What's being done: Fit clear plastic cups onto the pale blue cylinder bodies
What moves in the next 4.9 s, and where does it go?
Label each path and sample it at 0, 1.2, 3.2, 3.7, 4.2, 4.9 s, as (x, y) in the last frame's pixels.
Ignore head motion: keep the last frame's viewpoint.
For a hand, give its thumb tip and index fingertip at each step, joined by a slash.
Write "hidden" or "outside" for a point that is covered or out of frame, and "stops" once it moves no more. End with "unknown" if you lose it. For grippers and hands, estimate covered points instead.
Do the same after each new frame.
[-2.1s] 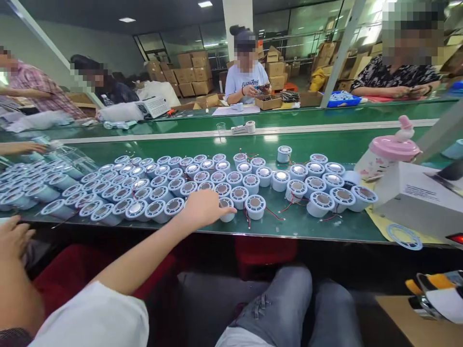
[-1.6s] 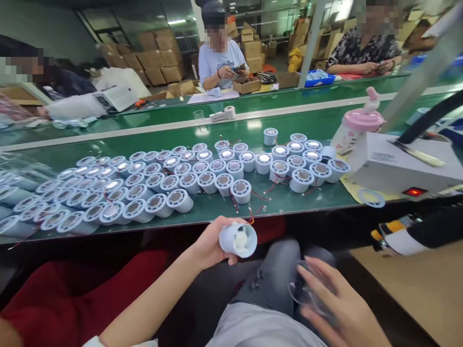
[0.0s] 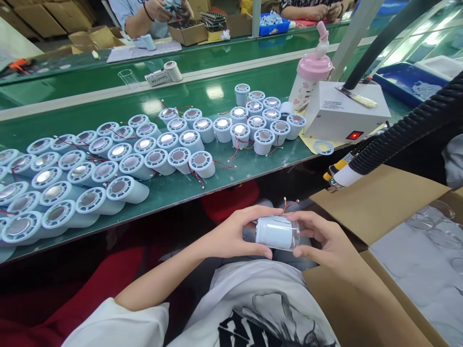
pale blue cylinder body: (275, 232) (280, 236) (195, 91) (235, 95) stops
clear plastic cup: (288, 234) (293, 238) (196, 95) (236, 99) stops
pale blue cylinder body: (203, 164) (203, 164) (203, 164) (200, 166) (227, 188) (273, 225)
left hand: (275, 262)/(284, 213) (275, 267)/(289, 218) (207, 95)/(197, 90) (205, 178)/(208, 162) unknown
right hand: (291, 246)/(285, 221) (297, 214)/(285, 239) unknown

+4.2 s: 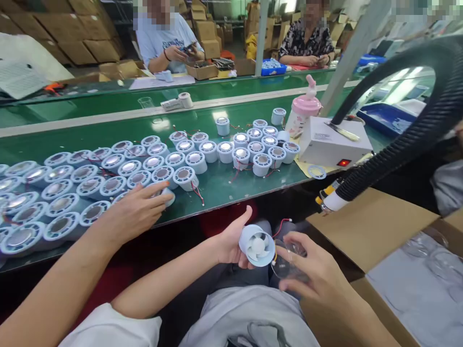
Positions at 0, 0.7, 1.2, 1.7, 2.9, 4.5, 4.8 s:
pale blue cylinder body: (229, 207) (270, 247) (277, 249) (279, 256) (283, 262) (311, 222) (304, 235)
clear plastic cup: (288, 260) (288, 257) (290, 253) (292, 260) (296, 267) (318, 230) (312, 240)
right hand: (280, 280)/(271, 248) (286, 253)/(288, 265) (297, 256)/(296, 253) (294, 278)/(291, 242) (302, 245)/(292, 260) (309, 239)/(320, 230) (306, 255)/(311, 227)

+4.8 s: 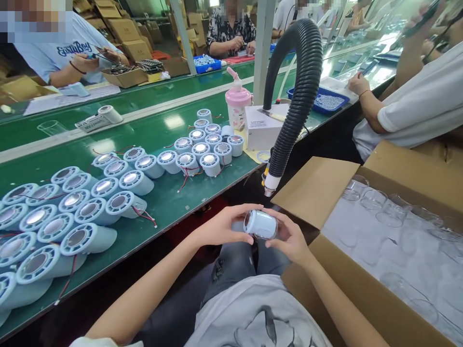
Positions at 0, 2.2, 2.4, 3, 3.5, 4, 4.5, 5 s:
pale blue cylinder body: (260, 225) (180, 143) stops
clear plastic cup: (268, 227) (181, 145) stops
pale blue cylinder body: hidden (118, 236) (120, 242) (229, 246) (241, 242) (243, 251) (245, 281) (256, 313)
clear plastic cup: hidden hidden hidden (249, 242) (254, 240) (255, 250) (257, 280) (270, 313)
left hand: (256, 245)/(265, 208) (136, 238)/(108, 242) (129, 246)/(124, 237) (240, 254)/(240, 234) (245, 262)/(246, 224) (243, 280)/(246, 227) (248, 323)/(247, 251) outside/(258, 282)

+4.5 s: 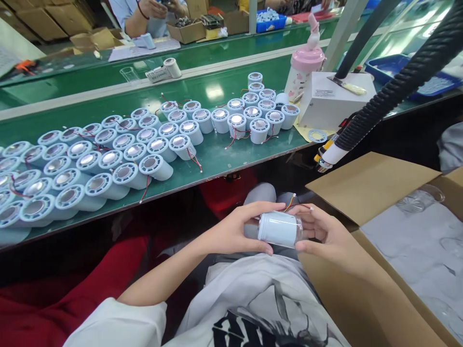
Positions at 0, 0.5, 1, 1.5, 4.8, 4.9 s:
pale blue cylinder body: (279, 229) (284, 253) (287, 253) (283, 235) (233, 64) (233, 64)
clear plastic cup: (291, 231) (298, 256) (301, 256) (295, 238) (233, 68) (233, 68)
pale blue cylinder body: hidden hidden hidden hidden (219, 196) (236, 207)
left hand: (276, 259)/(287, 205) (280, 291)/(294, 232) (282, 293)/(295, 231) (284, 262)/(285, 215) (215, 177)/(226, 185) (242, 184)/(248, 199)
right hand: (292, 244)/(289, 217) (302, 251)/(295, 239) (305, 229)/(297, 269) (302, 224)/(288, 236) unknown

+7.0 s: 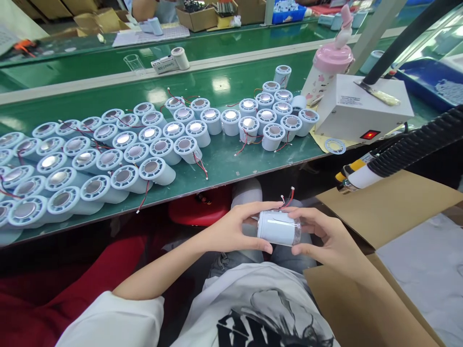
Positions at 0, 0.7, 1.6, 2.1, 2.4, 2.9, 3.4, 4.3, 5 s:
pale blue cylinder body: (276, 227) (279, 232) (108, 134) (80, 155) (88, 140) stops
clear plastic cup: (289, 230) (292, 234) hidden hidden hidden (276, 209) (280, 213) (282, 227) (289, 234)
pale blue cylinder body: hidden hidden (172, 178) (172, 178) (175, 177) (248, 238) (257, 225) (270, 223) (276, 231)
left hand: (275, 256)/(284, 204) (273, 260)/(288, 209) (122, 144)/(90, 127) (138, 159)/(115, 156) (192, 179)/(176, 172) (263, 219)/(265, 226) (268, 221)/(270, 217) (272, 243)/(274, 205) (272, 262)/(285, 210)
right hand: (290, 247)/(286, 218) (296, 232)/(288, 218) unknown

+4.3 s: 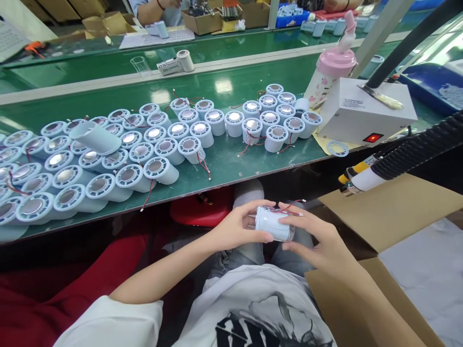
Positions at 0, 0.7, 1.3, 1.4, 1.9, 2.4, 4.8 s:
clear plastic cup: (285, 227) (292, 235) (293, 236) (293, 236) (293, 238) (291, 232) (224, 83)
pale blue cylinder body: (273, 224) (279, 232) (280, 233) (280, 233) (280, 235) (279, 230) (223, 76)
left hand: (275, 243)/(276, 206) (274, 262)/(288, 211) (274, 263)/(288, 213) (273, 263)/(288, 213) (268, 266)/(288, 216) (277, 255)/(281, 209) (212, 193)/(217, 185)
right hand: (285, 244)/(279, 224) (294, 245)/(290, 222) (296, 224)/(290, 223) (297, 221)/(289, 222) (297, 212)/(284, 234) (295, 222)/(289, 227) (313, 252)/(298, 227)

